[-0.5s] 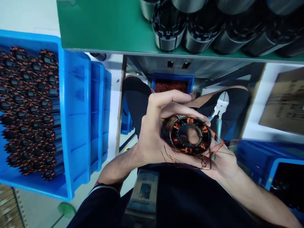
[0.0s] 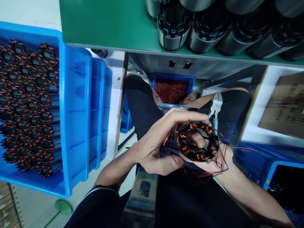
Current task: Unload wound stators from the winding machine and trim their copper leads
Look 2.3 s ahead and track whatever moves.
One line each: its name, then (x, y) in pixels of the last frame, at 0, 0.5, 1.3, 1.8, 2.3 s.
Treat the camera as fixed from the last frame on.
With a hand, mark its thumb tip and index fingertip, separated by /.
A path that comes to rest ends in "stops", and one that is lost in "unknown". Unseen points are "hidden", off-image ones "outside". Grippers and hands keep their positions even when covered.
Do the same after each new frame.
copper-wound stator: (197, 141) (191, 139) (183, 133) (179, 138) (175, 128)
teal-handled cutting pliers: (222, 111) (222, 106) (216, 105) (212, 107) (217, 104)
left hand: (196, 174)/(208, 121) (184, 155)/(203, 121) (194, 157)/(189, 114) unknown

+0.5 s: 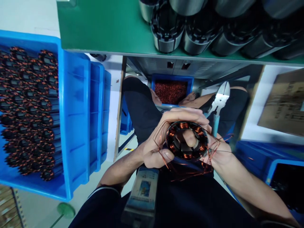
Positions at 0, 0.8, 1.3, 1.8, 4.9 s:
copper-wound stator: (187, 140) (180, 134) (176, 139) (171, 129) (177, 133)
teal-handled cutting pliers: (218, 106) (211, 106) (207, 108) (211, 105) (216, 132)
left hand: (178, 156)/(197, 122) (188, 158)/(185, 115) unknown
right hand: (199, 139)/(198, 136) (196, 134)/(183, 119) (187, 138)/(181, 126) (192, 132)/(189, 121) (178, 149)/(180, 121)

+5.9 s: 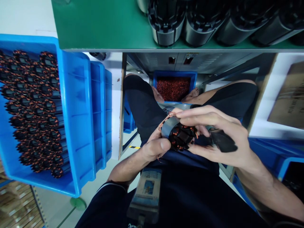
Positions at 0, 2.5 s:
teal-handled cutting pliers: (216, 137) (204, 149)
left hand: (168, 145)/(189, 116) (191, 138)/(197, 129)
right hand: (184, 144)/(180, 123) (197, 155)/(192, 152)

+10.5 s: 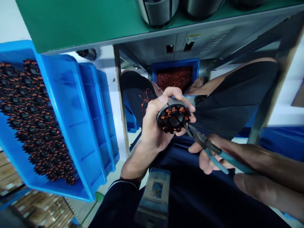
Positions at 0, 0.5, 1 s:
copper-wound stator: (174, 117) (179, 124) (168, 122)
left hand: (169, 90)/(180, 98) (177, 103)/(186, 109) (178, 108)/(182, 110)

